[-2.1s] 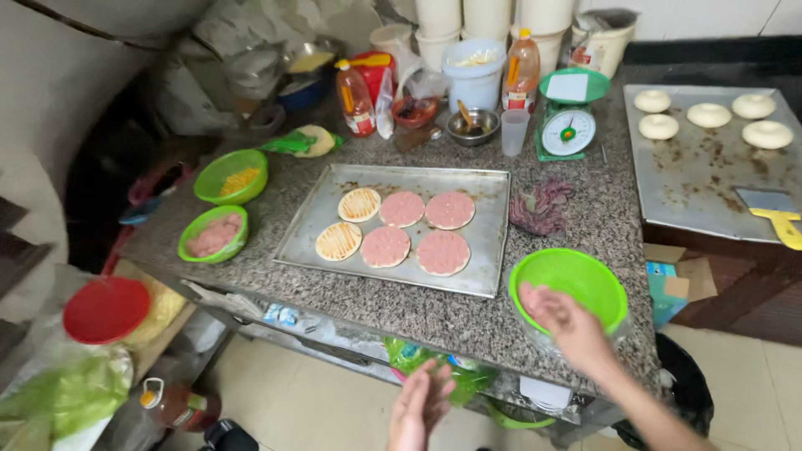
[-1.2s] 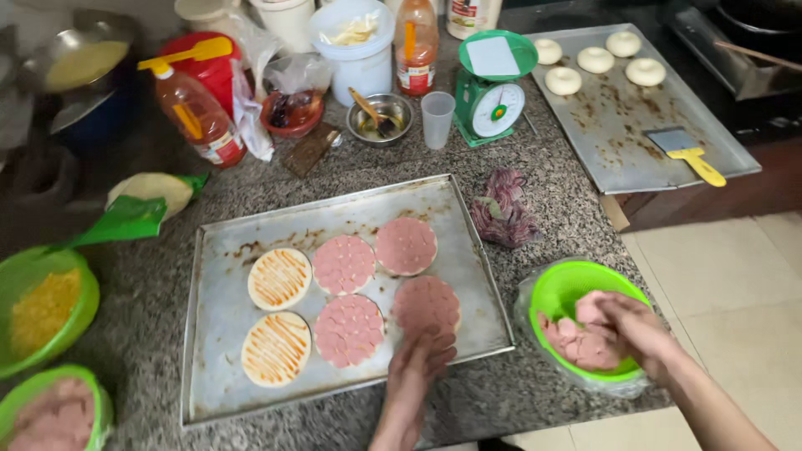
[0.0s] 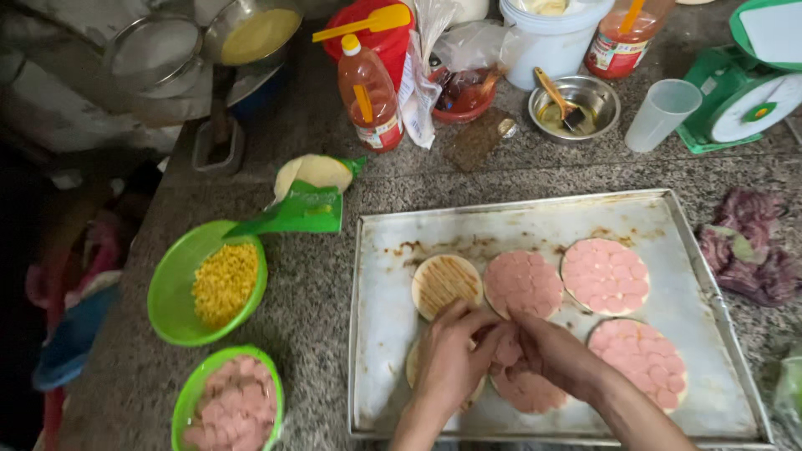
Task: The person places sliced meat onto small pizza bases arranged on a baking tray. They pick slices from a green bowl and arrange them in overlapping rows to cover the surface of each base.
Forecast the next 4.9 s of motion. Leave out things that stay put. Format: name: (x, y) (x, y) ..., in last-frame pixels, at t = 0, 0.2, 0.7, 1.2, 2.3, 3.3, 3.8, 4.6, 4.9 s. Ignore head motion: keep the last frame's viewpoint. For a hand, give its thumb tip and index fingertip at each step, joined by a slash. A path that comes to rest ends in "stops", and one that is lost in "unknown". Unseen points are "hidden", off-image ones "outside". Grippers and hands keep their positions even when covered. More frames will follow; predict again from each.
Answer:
handful of pink meat slices: (506, 347) (486, 331) (475, 307) (496, 296) (479, 304) (496, 290) (495, 296) (481, 309) (573, 307)
round pink meat slice: hidden hidden (456, 299) hidden (445, 261) stops
round pink meat slice: hidden hidden hidden hidden (465, 298) hidden hidden (445, 275) (445, 275)
left hand: (503, 328)/(504, 325) (470, 307)/(468, 311) (449, 283)/(451, 287) (449, 254)/(445, 268) (459, 290)/(452, 294) (444, 269)/(438, 278) (441, 272)/(437, 278) (461, 300)/(459, 305) (477, 282)/(479, 286)
right hand: (511, 308)/(499, 344) (490, 296)/(474, 329) (466, 299)/(459, 307) (488, 285)/(481, 288) (470, 304)/(461, 305) (491, 281)/(481, 287) (495, 283)/(481, 290) (484, 300)/(498, 318) (578, 304)/(570, 300)

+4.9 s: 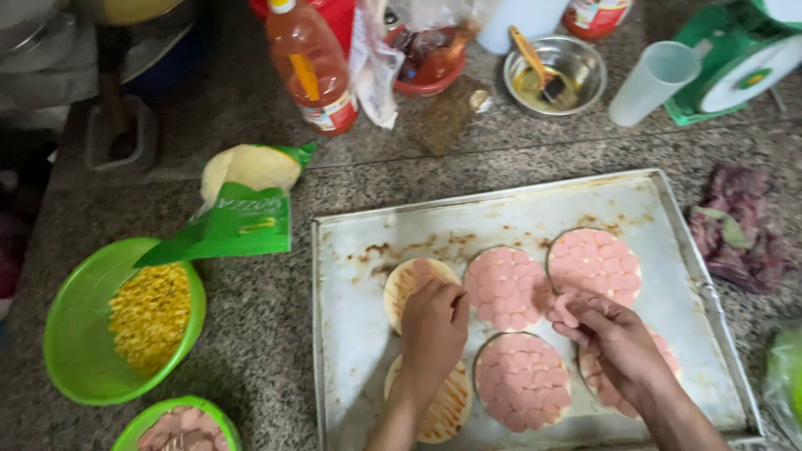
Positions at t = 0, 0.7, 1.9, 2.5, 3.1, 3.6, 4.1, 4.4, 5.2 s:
handful of pink meat slices: (568, 309) (573, 321) (483, 316) (473, 315) (471, 339) (479, 323) (477, 331) (466, 330) (475, 336)
left hand: (464, 296)/(466, 300) (518, 288)/(514, 284) (422, 297)/(422, 310) (426, 302)/(430, 308) (447, 338)/(447, 338) (430, 313)/(430, 324) (419, 309)/(421, 324) (433, 311)/(432, 322) (423, 325)/(421, 338)
right hand: (574, 306)/(564, 301) (572, 317)/(565, 314) (473, 313)/(467, 316) (473, 311)/(470, 313) (457, 321)/(464, 333) (477, 307)/(468, 317) (469, 317)/(465, 321) (466, 321)/(457, 319) (478, 324)/(458, 321)

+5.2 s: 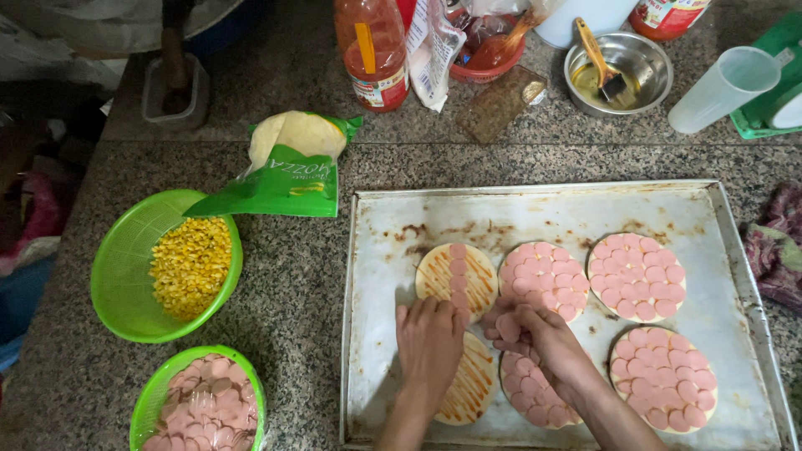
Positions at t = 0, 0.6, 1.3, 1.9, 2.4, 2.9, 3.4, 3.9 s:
handful of pink meat slices: (509, 326) (498, 333) (499, 315) (497, 289) (482, 292) (485, 301) stops
left hand: (456, 309)/(452, 322) (488, 319)/(485, 320) (445, 284)/(447, 280) (441, 251)/(435, 260) (461, 263)/(464, 251) (465, 286)/(465, 274) (439, 257)/(430, 271) (437, 254)/(420, 267)
right hand: (513, 314)/(492, 310) (508, 291)/(486, 330) (497, 291)/(485, 305) (495, 282)/(488, 285) (488, 288)/(477, 278) (481, 290)/(474, 285) (481, 284)/(480, 270) (484, 284)/(480, 280)

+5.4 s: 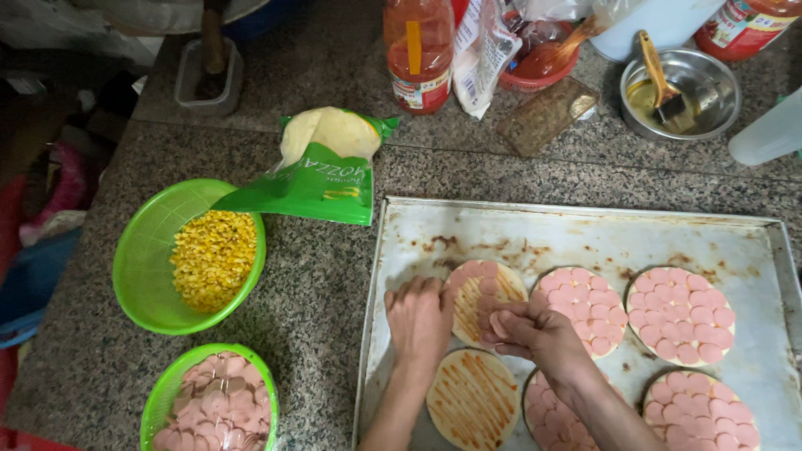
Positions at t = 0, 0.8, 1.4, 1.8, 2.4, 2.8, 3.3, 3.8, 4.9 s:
left hand: (452, 284)/(439, 294) (457, 286)/(443, 296) (454, 287)/(441, 295) (452, 283)/(442, 294) (453, 285)/(440, 298) (470, 301)/(470, 293) (497, 332)/(490, 335) (460, 304)/(455, 299) (496, 324)/(489, 329)
right hand: (500, 319)/(487, 306) (509, 323)/(498, 312) (511, 320)/(497, 309) (511, 318)/(497, 311) (510, 317)/(495, 308) (516, 321)/(498, 310) (496, 346)/(481, 330) (504, 330)/(495, 319) (507, 320)/(496, 318)

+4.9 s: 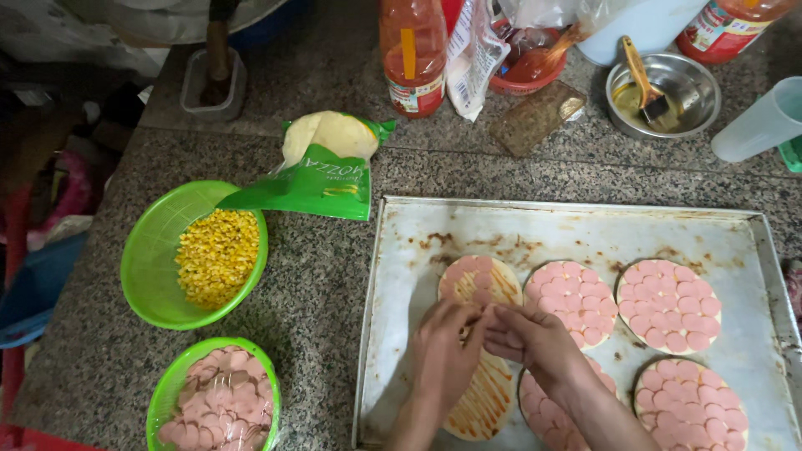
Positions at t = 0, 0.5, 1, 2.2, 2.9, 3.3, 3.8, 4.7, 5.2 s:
handful of pink meat slices: (494, 327) (503, 321) (498, 326) (530, 335) (523, 331) (498, 321) hidden hidden hidden
left hand: (487, 313)/(481, 319) (457, 318)/(457, 312) (446, 311)/(445, 316) (459, 321)/(456, 333) (516, 322)/(515, 330) (488, 311)/(488, 329) (453, 284)/(454, 288) (466, 275)/(461, 277) outside/(669, 444)
right hand: (500, 313)/(489, 311) (505, 319)/(501, 311) (505, 322)/(497, 319) (540, 304)/(518, 319) (551, 288)/(505, 289) (506, 315)/(495, 312) (523, 312)/(506, 309) (530, 316)/(512, 314) (667, 330)/(625, 324)

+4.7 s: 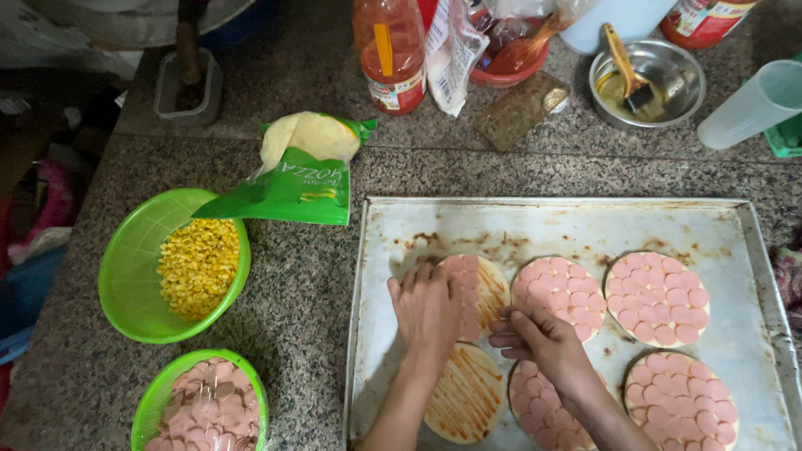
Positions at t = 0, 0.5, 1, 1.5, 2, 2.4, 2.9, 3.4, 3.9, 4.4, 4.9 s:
handful of pink meat slices: hidden hidden hidden hidden hidden hidden outside outside (681, 422) (522, 362) (516, 341)
left hand: (450, 277)/(445, 279) outside/(655, 445) outside outside outside outside outside outside (710, 438)/(722, 417) (507, 336)/(499, 344) (443, 298)/(450, 289)
right hand: (517, 316)/(500, 314) (651, 329)/(610, 324) outside outside outside outside outside outside (689, 400)/(649, 393) (520, 355)/(512, 356) (512, 325)/(511, 326)

